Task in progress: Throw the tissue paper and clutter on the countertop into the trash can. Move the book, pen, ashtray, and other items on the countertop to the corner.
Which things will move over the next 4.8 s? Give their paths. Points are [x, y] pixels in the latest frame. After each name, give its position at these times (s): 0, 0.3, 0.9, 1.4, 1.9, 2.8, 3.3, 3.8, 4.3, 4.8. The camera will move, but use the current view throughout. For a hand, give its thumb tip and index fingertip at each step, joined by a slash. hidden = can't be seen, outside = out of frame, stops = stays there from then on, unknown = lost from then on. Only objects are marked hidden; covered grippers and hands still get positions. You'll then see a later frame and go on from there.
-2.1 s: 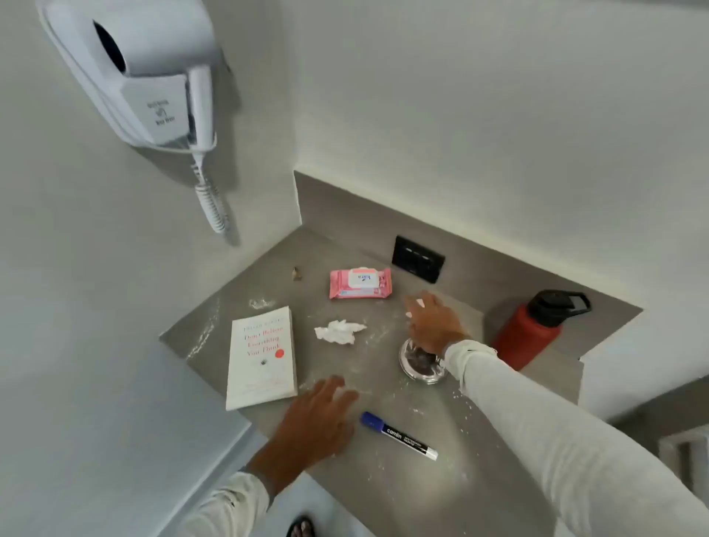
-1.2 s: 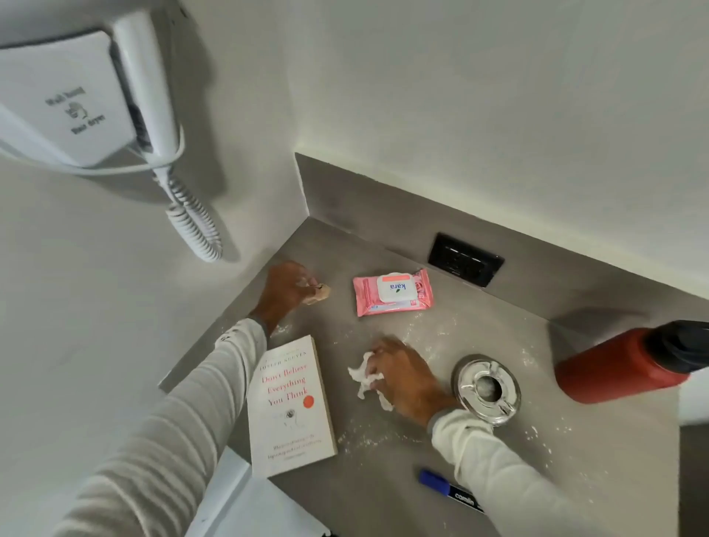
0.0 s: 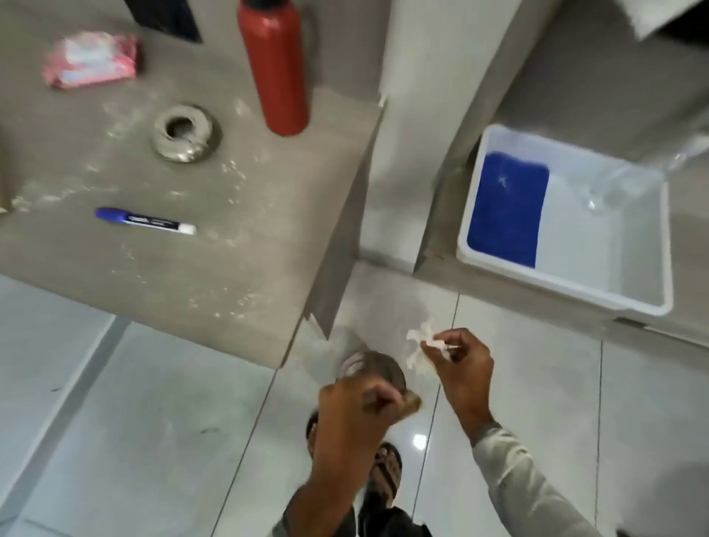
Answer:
crumpled white tissue: [424, 347] [384, 383] [361, 384] [361, 384] hidden hidden hidden hidden hidden hidden
small brown scrap: [409, 404] [373, 388] [370, 445] hidden hidden hidden hidden hidden hidden hidden
marker pen with blue cap: [145, 220] [145, 220] [145, 220] [145, 220] [135, 168] [144, 51] outside outside outside outside
round steel ashtray: [183, 133] [183, 133] [183, 133] [183, 133] [183, 133] [139, 79] [9, 1] [26, 9] outside [8, 6]
left hand: [415, 401]/[402, 399] [367, 389]/[369, 391] [349, 428]/[354, 408] [59, 259]/[23, 226] outside outside outside outside outside outside
right hand: [422, 343]/[436, 343] [389, 388]/[392, 382] [414, 377]/[416, 364] [176, 237]/[166, 195] [134, 187]/[138, 167] [83, 71]/[153, 54] outside outside outside outside

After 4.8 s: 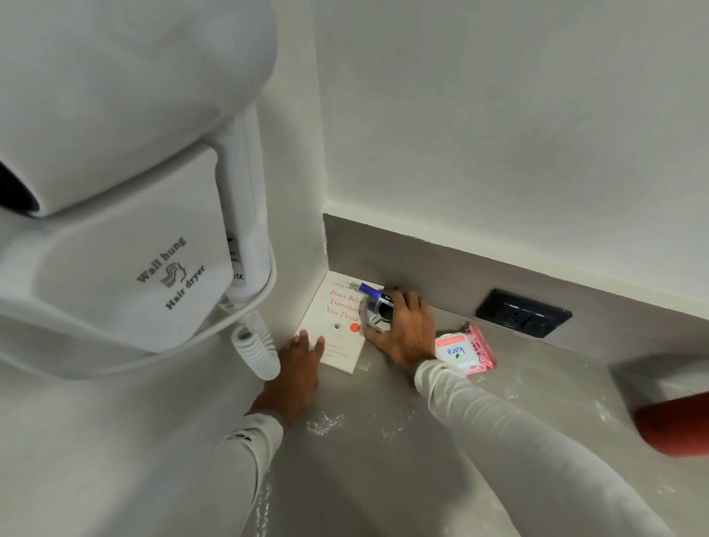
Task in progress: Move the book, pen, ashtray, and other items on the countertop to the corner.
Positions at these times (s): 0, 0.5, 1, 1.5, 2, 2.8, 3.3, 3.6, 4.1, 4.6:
marker pen with blue cap: [380, 297] [337, 297] [386, 296] [386, 331] [386, 331] [386, 331] [386, 331] [386, 331] [386, 331] [393, 317]
round steel ashtray: [380, 312] [340, 313] [321, 333] stops
pink wet wipes pack: [460, 352] [460, 352] [460, 352] [460, 352] [450, 376] [349, 291] stops
red water bottle with black lid: [678, 424] [678, 424] [678, 424] [678, 424] [678, 424] [678, 424] [678, 424] [678, 424] [563, 350] [434, 287]
left hand: [307, 362]/[320, 328] [298, 374]/[307, 331] [328, 362]/[327, 335] [327, 357]/[328, 330] [322, 364]/[327, 335] [310, 376]/[326, 340] [425, 389]/[411, 352] [517, 430]/[495, 389] [403, 414]/[395, 387] [377, 354]/[383, 341]
right hand: [361, 326]/[386, 297] [323, 333]/[341, 296] [395, 314]/[392, 302] [399, 325]/[401, 330] [458, 383]/[441, 343] [365, 314]/[355, 296] [527, 399]/[537, 397] [666, 455]/outside [529, 376]/[559, 347] [408, 319]/[434, 292]

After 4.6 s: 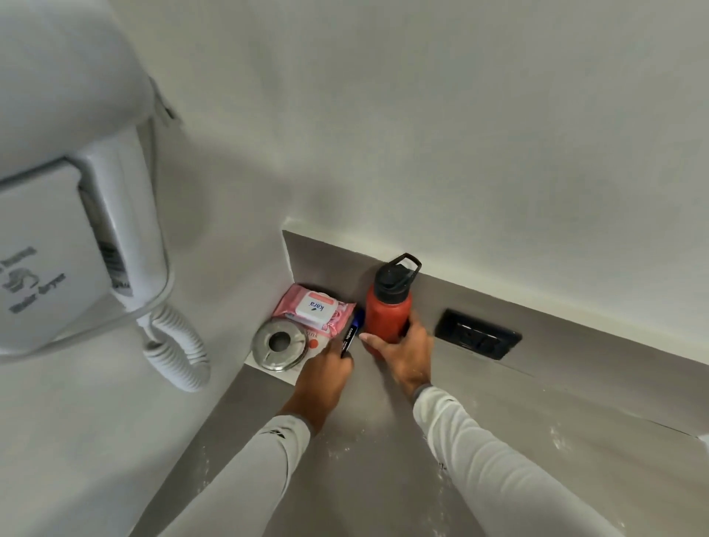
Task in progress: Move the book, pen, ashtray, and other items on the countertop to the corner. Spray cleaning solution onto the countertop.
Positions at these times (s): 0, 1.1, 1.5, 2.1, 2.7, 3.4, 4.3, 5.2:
marker pen with blue cap: [351, 333] [339, 346] stops
left hand: [330, 371]/[339, 358] [410, 434]/[396, 409] outside outside outside outside outside outside
right hand: [359, 336]/[389, 309] [479, 424]/[492, 392] outside outside outside outside outside outside

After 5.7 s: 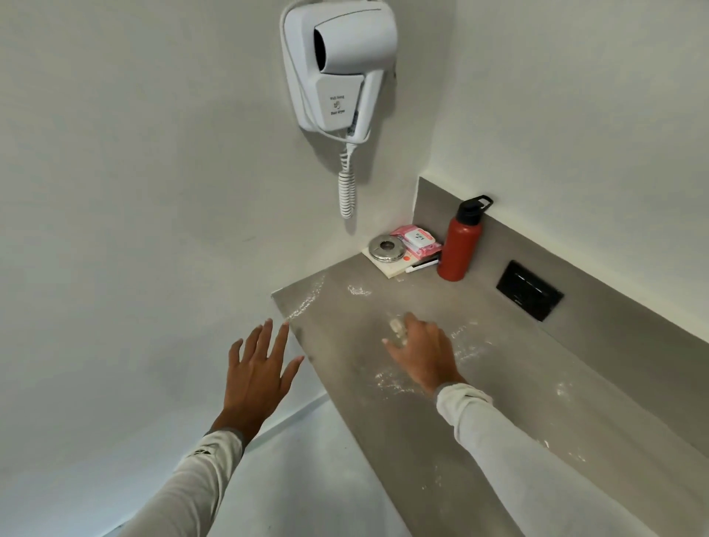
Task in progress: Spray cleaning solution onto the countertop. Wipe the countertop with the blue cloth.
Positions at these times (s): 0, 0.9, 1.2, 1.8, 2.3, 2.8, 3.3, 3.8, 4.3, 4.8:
clear spray bottle: [402, 340] outside outside outside outside outside stops
folded blue cloth: outside outside outside outside outside outside outside outside outside [606, 404]
left hand: [297, 357]/[280, 334] outside outside outside outside outside outside outside/[419, 506] [460, 471]/[447, 446] [461, 392]/[450, 368]
right hand: [383, 340]/[402, 328] outside outside outside outside outside outside outside outside/[507, 514] [570, 394]/[562, 369]

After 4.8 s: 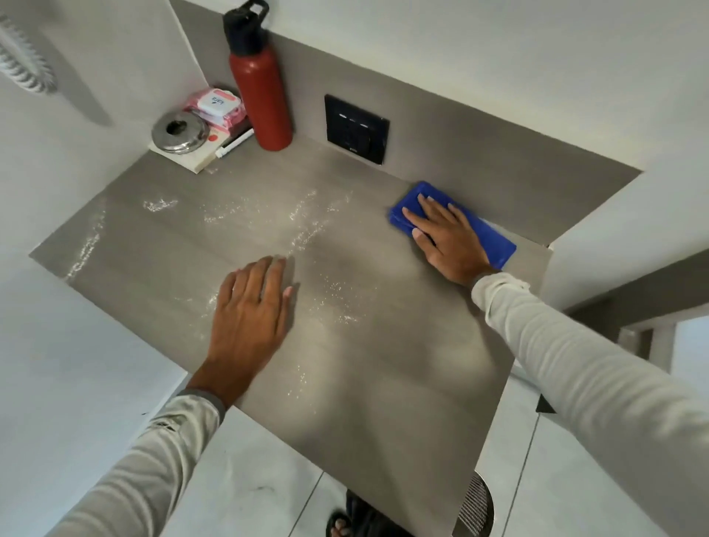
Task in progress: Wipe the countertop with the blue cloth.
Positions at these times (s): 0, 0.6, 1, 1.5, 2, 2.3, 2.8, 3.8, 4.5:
folded blue cloth: [451, 228] [385, 334] [407, 306] [436, 280] [426, 244] [365, 218] [364, 398] [321, 365] [341, 297]
left hand: [287, 283]/[276, 260] [430, 325]/[392, 291] [437, 342]/[458, 294] [459, 282]/[475, 257] [447, 247]/[463, 217] [392, 214]/[386, 183] [383, 410]/[407, 374] [341, 366]/[352, 324] [336, 273]/[347, 244]
right hand: [417, 232]/[407, 210] [499, 283]/[478, 283] [498, 274]/[511, 267] [503, 271]/[518, 265] [495, 269]/[515, 263] [478, 262]/[495, 258] [416, 227]/[426, 217] [397, 242]/[410, 230] [393, 243]/[411, 226]

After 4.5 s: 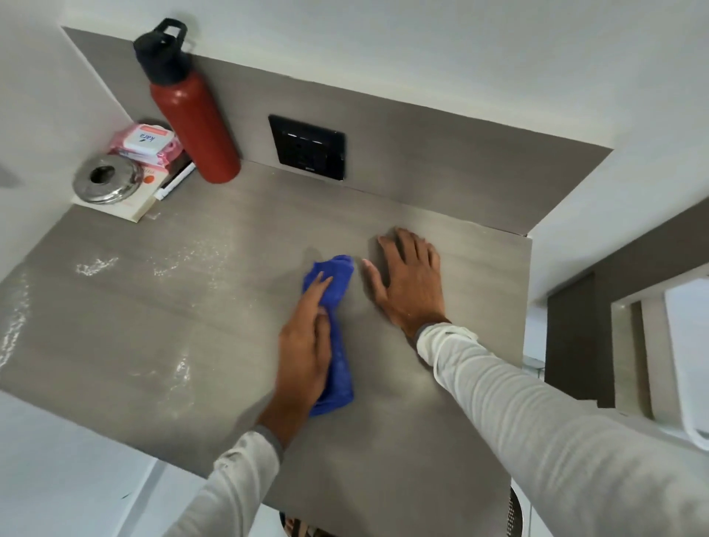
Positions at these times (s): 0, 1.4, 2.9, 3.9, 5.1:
folded blue cloth: [329, 334] [273, 215] [174, 249] [187, 269] [287, 301]
left hand: [318, 310]/[324, 275] [286, 201]/[276, 171] [107, 347]/[98, 288] [82, 279]/[95, 259] [59, 256]/[72, 238]
right hand: [372, 262]/[386, 240] [373, 263]/[388, 237] [144, 242]/[151, 203] [162, 261]/[165, 224] [276, 300]/[289, 265]

